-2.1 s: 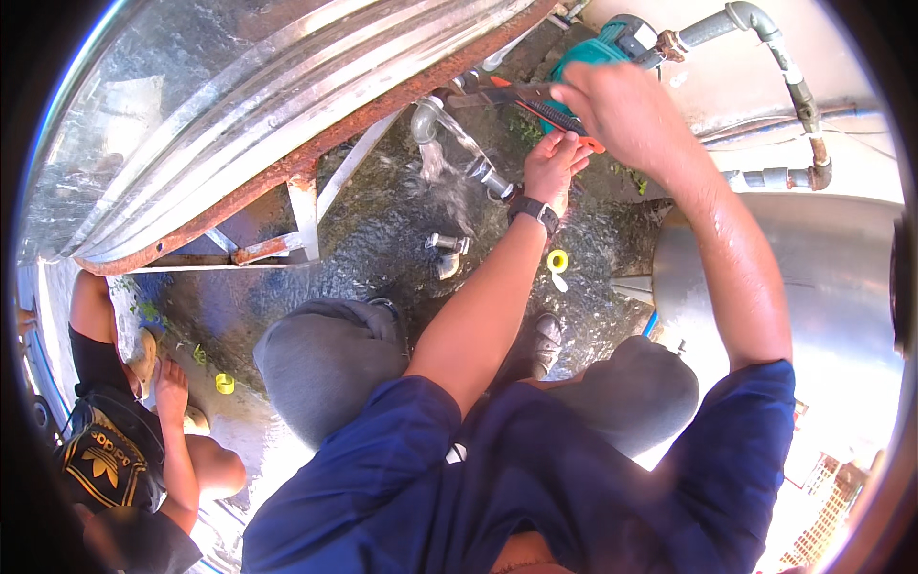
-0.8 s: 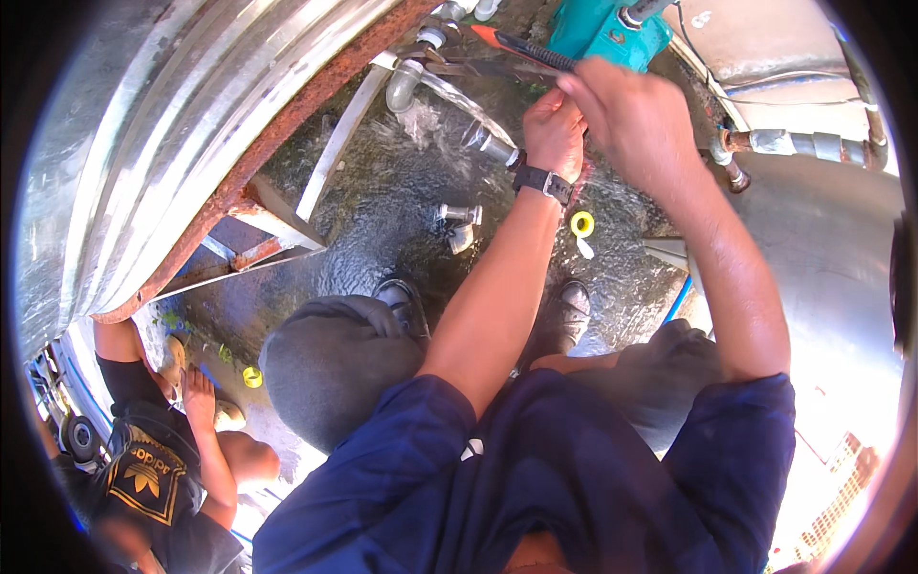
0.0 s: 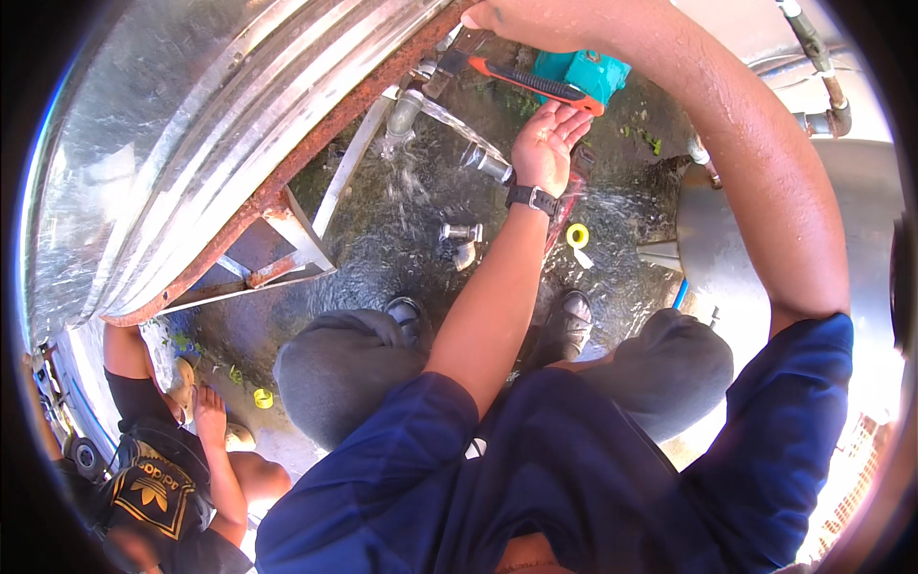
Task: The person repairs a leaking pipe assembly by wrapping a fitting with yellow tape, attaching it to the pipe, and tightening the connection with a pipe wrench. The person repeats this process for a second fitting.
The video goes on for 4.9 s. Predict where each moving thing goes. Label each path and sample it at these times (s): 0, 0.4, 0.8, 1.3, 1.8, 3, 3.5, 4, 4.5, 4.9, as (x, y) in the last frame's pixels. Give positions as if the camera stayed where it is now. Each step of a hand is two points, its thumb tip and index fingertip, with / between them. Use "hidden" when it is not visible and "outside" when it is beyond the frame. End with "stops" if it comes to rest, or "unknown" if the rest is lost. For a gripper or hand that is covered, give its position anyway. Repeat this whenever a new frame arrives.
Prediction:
pipe wrench with orange and black handle: (519, 80) (515, 76) (526, 78) (526, 81) (490, 71) (517, 77) (509, 85) (495, 78) stops
dark steel wrench: (483, 85) (484, 80) (498, 104) hidden hidden (511, 114) (474, 120) (468, 124) (455, 109) (443, 97)
left hand: (549, 112)/(564, 95) (547, 117)/(562, 99) (563, 132)/(573, 99) (551, 122)/(564, 89) (533, 116)/(552, 104) (561, 110)/(573, 100) (511, 109)/(516, 124) (508, 130)/(491, 136) (495, 121)/(506, 134) (463, 65)/(470, 78)
right hand: (488, 17)/(518, 7) (542, 74)/(564, 68) (562, 128)/(575, 123) (491, 8)/(515, 6) (512, 56)/(537, 57) (543, 78)/(570, 105) (538, 77)/(544, 111) (524, 82)/(533, 107) (531, 79)/(541, 115) (533, 77)/(543, 112)

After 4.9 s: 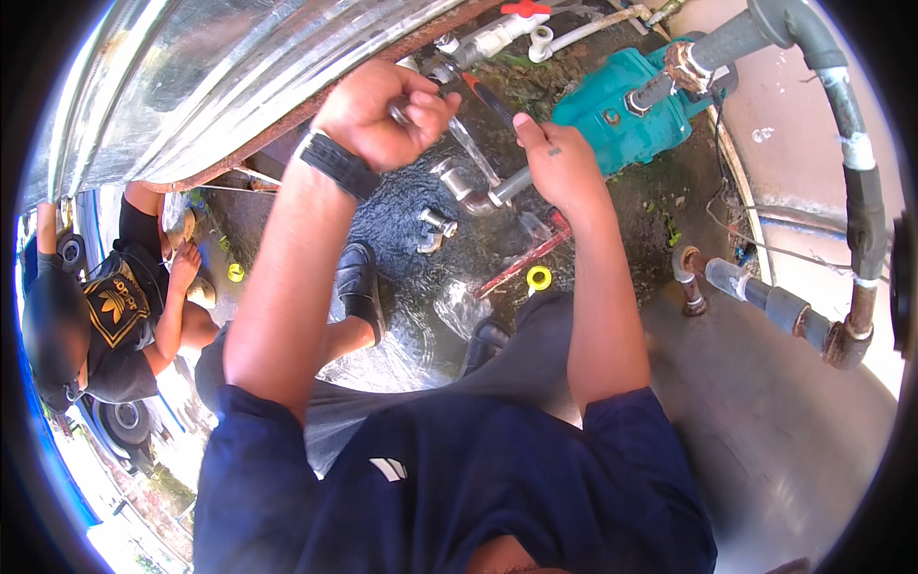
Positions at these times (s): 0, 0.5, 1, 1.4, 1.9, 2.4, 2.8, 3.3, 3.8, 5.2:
pipe wrench with orange and black handle: (491, 100) (490, 98) (493, 98) (496, 99) (496, 99) (497, 101) (495, 100) (510, 117) (495, 98) (493, 97)
dark steel wrench: (406, 112) (444, 109) (462, 117) (473, 128) (454, 127) (420, 77) (459, 102) (477, 111) (465, 119) (417, 86)
left hand: (434, 88)/(446, 99) (499, 110)/(504, 127) (492, 119)/(496, 138) (525, 155)/(486, 149) (482, 141)/(483, 148) (424, 64)/(427, 70) (464, 78)/(470, 84) (496, 93)/(484, 89) (519, 151)/(512, 148) (428, 62)/(451, 80)

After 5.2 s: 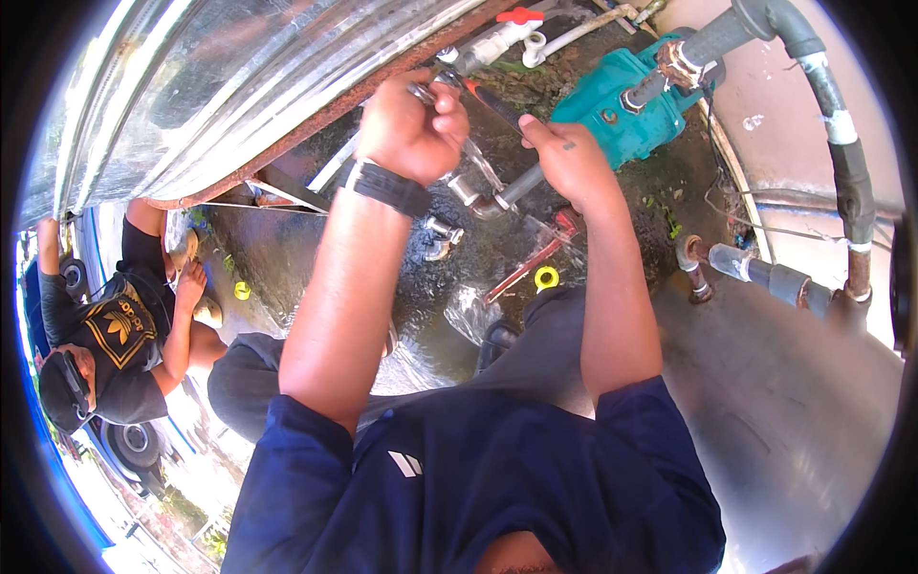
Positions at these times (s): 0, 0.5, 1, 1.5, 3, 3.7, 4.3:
dark steel wrench: (423, 95) (451, 122) (462, 139) (465, 122) (458, 113) (467, 110) (472, 125)
left hand: (433, 72)/(455, 88) (481, 111)/(492, 126) (493, 141)/(501, 153) (501, 120)/(523, 146) (513, 106)/(524, 122) (531, 145)/(527, 140) (525, 147)/(514, 158)

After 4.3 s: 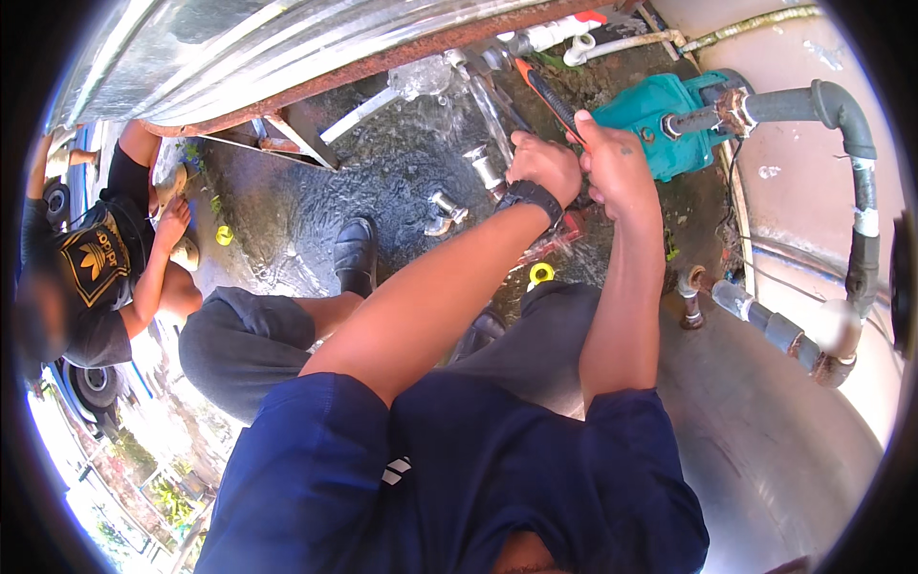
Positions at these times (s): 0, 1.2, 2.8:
left hand: (555, 143)/(540, 151) (527, 96)/(541, 120) (525, 90)/(522, 93)

